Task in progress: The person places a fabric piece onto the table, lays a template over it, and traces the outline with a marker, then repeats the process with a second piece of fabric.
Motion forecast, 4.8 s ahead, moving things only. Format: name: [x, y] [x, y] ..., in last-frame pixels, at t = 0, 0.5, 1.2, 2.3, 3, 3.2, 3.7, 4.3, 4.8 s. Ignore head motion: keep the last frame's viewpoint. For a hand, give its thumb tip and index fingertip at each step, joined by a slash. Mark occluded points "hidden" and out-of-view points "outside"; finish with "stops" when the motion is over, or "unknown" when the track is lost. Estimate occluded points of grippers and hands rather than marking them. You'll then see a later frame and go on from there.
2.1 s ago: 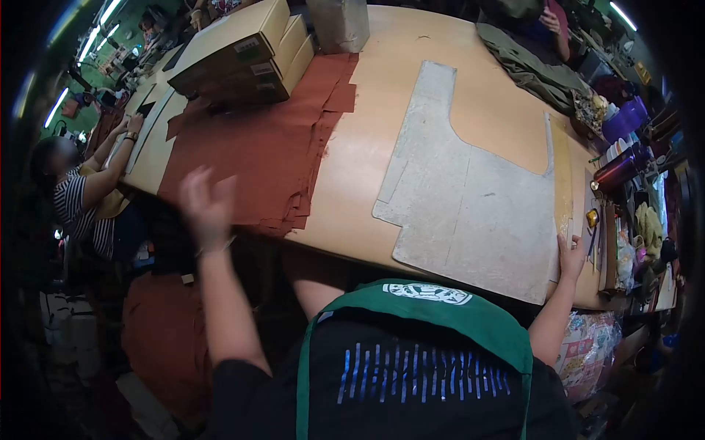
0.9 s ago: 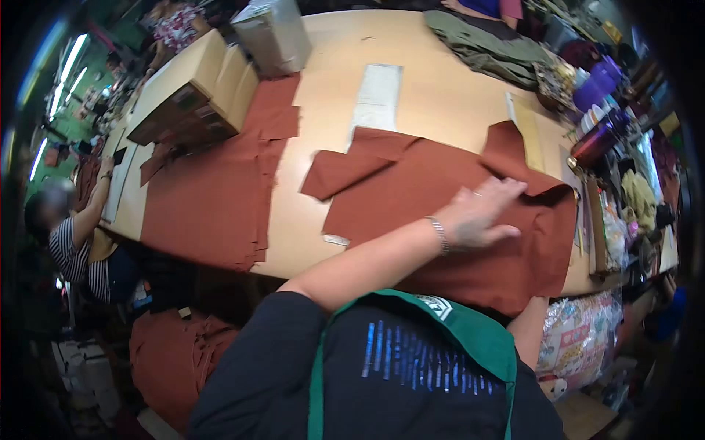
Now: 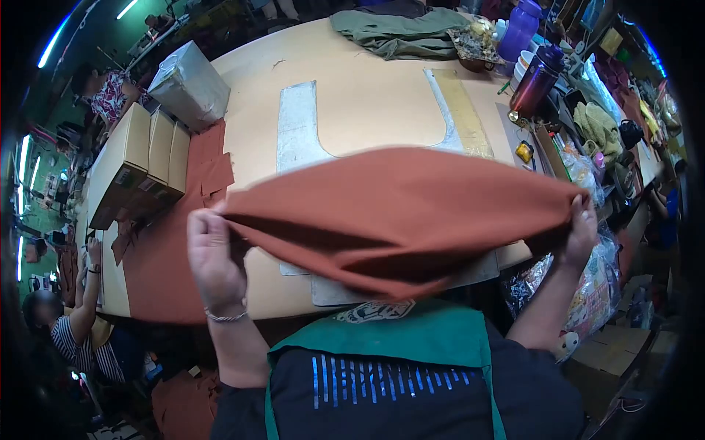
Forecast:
rust-brown U-shaped fabric piece: [402, 214] [343, 20] [376, 226] [359, 206] [365, 220] [365, 220] [347, 207] [342, 177] [370, 215]
grey U-shaped template with yellow tape: [300, 130] [300, 130] [300, 130] [300, 130] [316, 150] [296, 143] [354, 104] [493, 70] [530, 120]
left hand: [215, 210]/[230, 213] [107, 86]/[115, 79] [284, 267]/[268, 242] [255, 135]/[235, 115] [337, 256]/[321, 223] [317, 248]/[301, 214] [337, 295]/[329, 249] [399, 226]/[395, 188] [339, 191]/[316, 159]
right hand: [570, 196]/[567, 181] [504, 19]/[492, 9] [482, 212]/[491, 183] [406, 202]/[410, 187] [492, 181]/[506, 176] [480, 160]/[485, 162] [522, 105]/[520, 101] [565, 112]/[567, 108] [595, 181]/[598, 178]

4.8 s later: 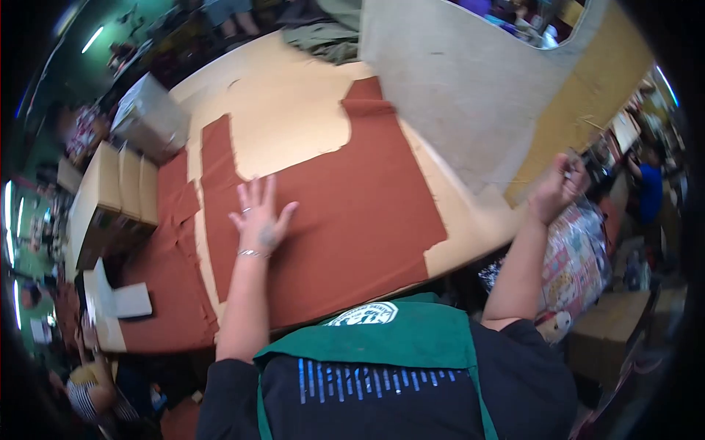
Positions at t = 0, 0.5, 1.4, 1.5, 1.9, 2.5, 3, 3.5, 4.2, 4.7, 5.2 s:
rust-brown U-shaped fabric piece: [328, 225] [338, 214] [350, 199] [345, 202] [352, 194] [328, 197] [326, 308] stops
grey U-shaped template with yellow tape: [479, 104] [482, 104] [501, 112] [498, 111] [504, 115] [502, 122] [519, 138] [500, 137] [376, 205] [316, 231] [313, 222]
right hand: [562, 157]/[565, 153] [556, 165]/[557, 159] [565, 207]/[571, 200] [563, 211]/[578, 200] [562, 210]/[570, 202] [558, 201]/[571, 187] [579, 215]/[587, 204] [598, 202]/[599, 195] [563, 214]/[547, 193] [413, 164]/[422, 163] [398, 162]/[420, 153]

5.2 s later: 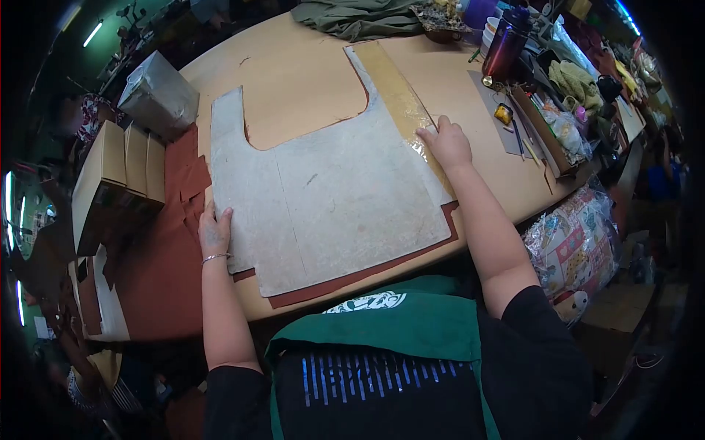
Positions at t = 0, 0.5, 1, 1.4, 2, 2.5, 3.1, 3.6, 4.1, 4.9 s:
grey U-shaped template with yellow tape: [328, 198] [334, 199] [335, 198] [327, 197] [334, 199] [332, 187] [350, 192] [523, 203] [594, 188] [565, 164]
left hand: [228, 211]/[211, 200] [238, 248]/[212, 226] [240, 271]/[228, 258] [238, 247]/[228, 246] [238, 249]/[229, 239] [250, 223]/[225, 219] [240, 260]/[237, 247] [357, 226]/[338, 190] [376, 246]/[361, 207] [381, 255]/[365, 216]
right hand: [420, 133]/[441, 126] [453, 180]/[462, 157] [461, 195]/[463, 178] [449, 167]/[456, 161] [452, 169]/[460, 163] [445, 168]/[464, 154] [482, 166]/[467, 143] [622, 279]/[618, 250] [644, 323]/[649, 292] [641, 301]/[642, 279]

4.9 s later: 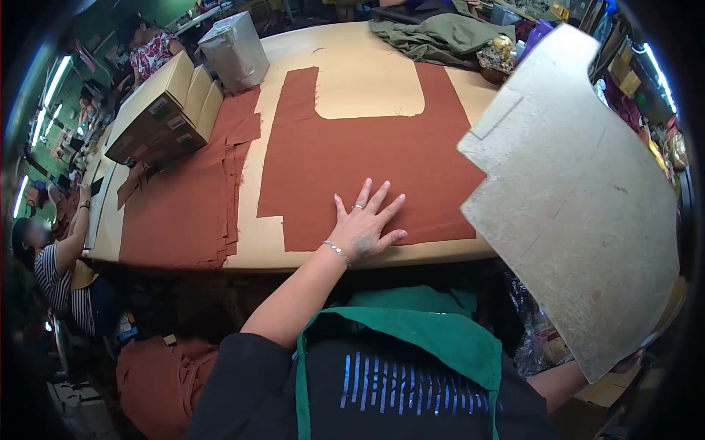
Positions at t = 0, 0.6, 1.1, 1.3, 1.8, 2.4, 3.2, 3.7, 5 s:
grey U-shaped template with yellow tape: [578, 198] [369, 176] stops
left hand: [401, 233]/[396, 195] [259, 184]/[258, 165] [274, 185]/[271, 165] [277, 188]/[272, 163] [277, 192]/[270, 171] [276, 194]/[263, 177] [275, 193]/[264, 171] [277, 195]/[268, 170] [271, 198]/[258, 172]
right hand: [636, 337]/[639, 316] [487, 200]/[487, 188] [479, 187]/[491, 176] [478, 187]/[489, 175] [482, 195]/[488, 174] [481, 195]/[485, 175] [483, 196]/[489, 174] [483, 196]/[488, 175] [451, 203]/[442, 204]

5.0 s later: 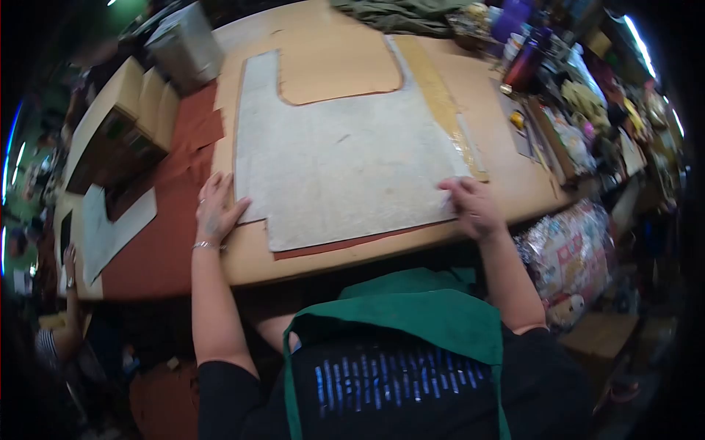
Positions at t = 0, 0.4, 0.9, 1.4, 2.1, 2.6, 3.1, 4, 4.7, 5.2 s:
white marker pen: [449, 196] [402, 214] [300, 243] [293, 246] [484, 202] [245, 216] [263, 211] [482, 177] [488, 216] [490, 176]
left hand: [247, 202]/[228, 176] [247, 202]/[228, 177] [278, 227]/[253, 181] [281, 230]/[255, 183] [247, 205]/[231, 172] unknown
right hand: [450, 184]/[440, 186] [397, 217]/[388, 213] [295, 251]/[294, 245] [291, 252]/[292, 246] [483, 199]/[477, 196] [241, 223]/[244, 218] [258, 216]/[262, 211] [481, 177]/[482, 177] [486, 213]/[489, 210] [492, 171]/[488, 174]

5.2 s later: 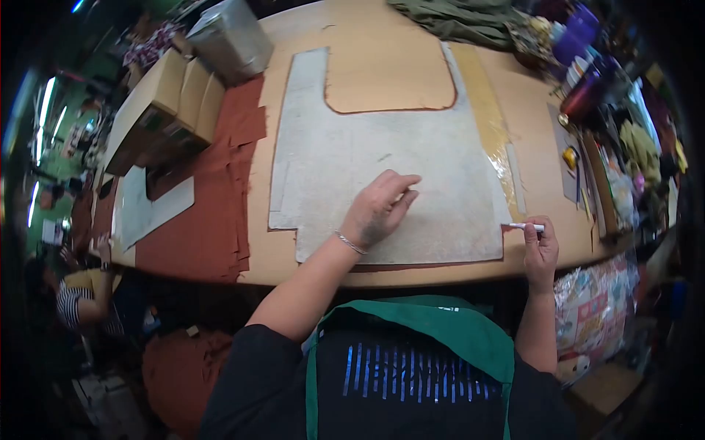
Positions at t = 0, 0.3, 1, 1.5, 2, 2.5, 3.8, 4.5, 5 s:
white marker pen: [527, 227] [505, 168] [490, 168] [489, 168] [491, 167] [495, 164] [515, 128] [474, 116] [264, 203]
left hand: [411, 193]/[416, 181] [341, 156]/[343, 148] [301, 61]/[289, 70] [306, 62]/[292, 70] [309, 73]/[305, 65] [318, 187]/[295, 161] [342, 181]/[338, 164] [317, 210]/[303, 183] [291, 253]/[277, 233]
right hand: [530, 223]/[526, 224] [506, 166]/[501, 170] [489, 166]/[488, 168] [488, 165]/[487, 168] [490, 164]/[489, 168] [499, 160]/[492, 164] [517, 119]/[512, 128] [477, 110]/[471, 117] [259, 209]/[270, 204]

